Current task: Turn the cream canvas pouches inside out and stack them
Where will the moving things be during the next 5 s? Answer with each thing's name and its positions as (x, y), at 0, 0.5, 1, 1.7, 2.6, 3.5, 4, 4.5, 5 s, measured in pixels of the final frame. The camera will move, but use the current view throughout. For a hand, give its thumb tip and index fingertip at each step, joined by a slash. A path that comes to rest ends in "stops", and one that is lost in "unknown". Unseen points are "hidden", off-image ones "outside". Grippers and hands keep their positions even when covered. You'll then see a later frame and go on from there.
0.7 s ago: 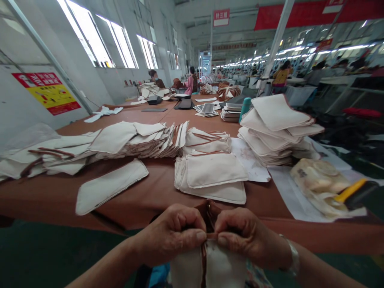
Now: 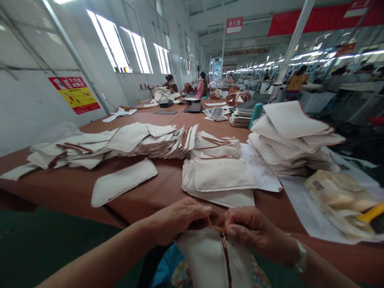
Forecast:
cream canvas pouch with brown trim: (216, 258) (215, 260) (219, 266) (223, 263) (221, 272) (211, 258) (201, 272) (213, 257) (217, 255)
left hand: (214, 208)/(210, 235) (218, 228)/(196, 237) (219, 244)/(212, 247) (224, 260)/(202, 249) (215, 245)/(214, 249) (182, 246)/(185, 239) (216, 258)/(212, 250) (220, 236)/(212, 239) (223, 229)/(216, 235)
right hand: (230, 232)/(237, 242) (230, 236)/(239, 247) (233, 240)/(240, 250) (239, 238)/(244, 246) (228, 237)/(240, 248) (241, 228)/(241, 236) (224, 243)/(224, 245) (223, 234)/(223, 233) (219, 226)/(224, 232)

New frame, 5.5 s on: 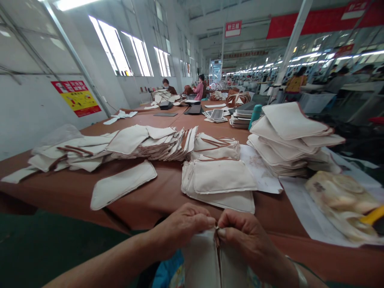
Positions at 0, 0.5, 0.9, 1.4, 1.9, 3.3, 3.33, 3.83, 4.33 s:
cream canvas pouch with brown trim: (214, 261) (211, 273) (199, 279) (215, 282) (221, 281) (220, 266) (217, 265) (215, 263) (218, 265)
left hand: (217, 232)/(214, 242) (215, 249)/(212, 249) (218, 257)/(212, 258) (215, 253)/(206, 261) (214, 249)/(204, 257) (225, 234)/(214, 240) (226, 231)/(214, 236) (214, 218)/(201, 239) (223, 233)/(205, 241)
right hand: (220, 232)/(222, 240) (221, 240)/(218, 245) (228, 266)/(215, 262) (235, 239)/(228, 241) (230, 248)/(239, 267) (227, 233)/(227, 243) (226, 226)/(224, 238) (219, 230)/(228, 248) (221, 245)/(226, 245)

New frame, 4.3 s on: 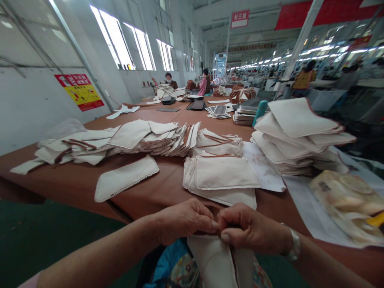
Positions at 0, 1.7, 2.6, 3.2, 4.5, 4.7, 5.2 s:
cream canvas pouch with brown trim: (221, 262) (271, 122) (292, 120) stops
cream canvas pouch with brown trim: (226, 172) (226, 172) (229, 165) (242, 155) (185, 258) (189, 257) (196, 257)
right hand: (223, 241)/(228, 242) (324, 101)/(314, 104) (236, 198)/(228, 192) unknown

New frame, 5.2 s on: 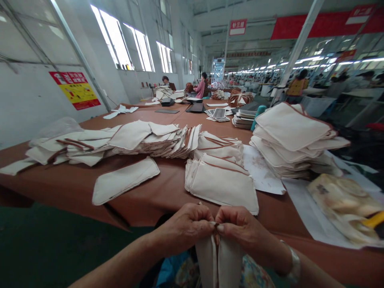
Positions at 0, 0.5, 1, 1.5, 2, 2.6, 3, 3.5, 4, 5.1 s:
cream canvas pouch with brown trim: (219, 259) (220, 260) (219, 261) (229, 260) (229, 262) (225, 263) (221, 261) (233, 260) (242, 264) (243, 257)
left hand: (218, 229)/(213, 239) (219, 233)/(212, 241) (221, 227)/(218, 238) (226, 235)/(215, 246) (226, 232)/(216, 243) (226, 236)/(219, 245) (226, 239)/(215, 247) (220, 240)/(216, 249) (226, 240)/(221, 245) (229, 224)/(209, 245)
right hand: (215, 229)/(221, 234) (221, 228)/(220, 231) (231, 240)/(221, 245) (232, 224)/(234, 244) (238, 240)/(235, 241) (234, 244)/(223, 241) (245, 250)/(231, 251) (234, 228)/(239, 250) (243, 253)/(236, 252) (240, 235)/(239, 250)

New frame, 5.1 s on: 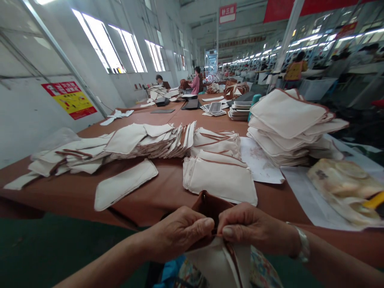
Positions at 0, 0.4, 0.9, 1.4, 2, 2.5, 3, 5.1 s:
cream canvas pouch with brown trim: (220, 258) (228, 254) (229, 256) (229, 260) (233, 266) (234, 267) (239, 268) hidden
cream canvas pouch with brown trim: (222, 179) (222, 179) (222, 179) (222, 179) (222, 179) (222, 179) (222, 179) (200, 237)
left hand: (214, 223)/(196, 244) (215, 235)/(208, 232) (212, 227)/(214, 234) (208, 229)/(211, 235) (218, 237)/(219, 244) (223, 226)/(218, 253) (235, 223)/(223, 249) (202, 234)/(190, 235)
right hand: (225, 233)/(227, 247) (224, 224)/(224, 240) (222, 233)/(220, 238) (231, 241)/(231, 246) (230, 244)/(233, 250) (230, 224)/(238, 248) (235, 238)/(241, 249) unknown

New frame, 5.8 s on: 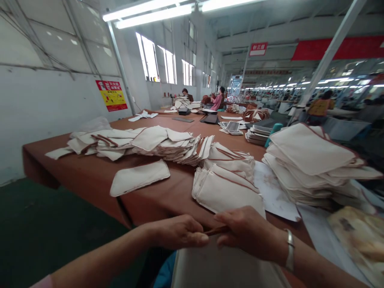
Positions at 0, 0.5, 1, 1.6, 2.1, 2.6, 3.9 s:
cream canvas pouch with brown trim: (222, 266) (222, 261) (234, 262) (244, 278) (253, 279) (251, 272) (250, 271)
left hand: (209, 245)/(194, 252) (233, 244)/(222, 241) (235, 253)/(229, 243) (256, 265)/(244, 265) (245, 252)/(243, 256) (258, 248)/(245, 249) (254, 247)/(243, 251)
right hand: (219, 244)/(221, 229) (219, 240)/(211, 217) (242, 237)/(253, 252) (256, 247)/(255, 257) (252, 250)/(259, 254) (251, 240)/(255, 246) (268, 235)/(268, 262)

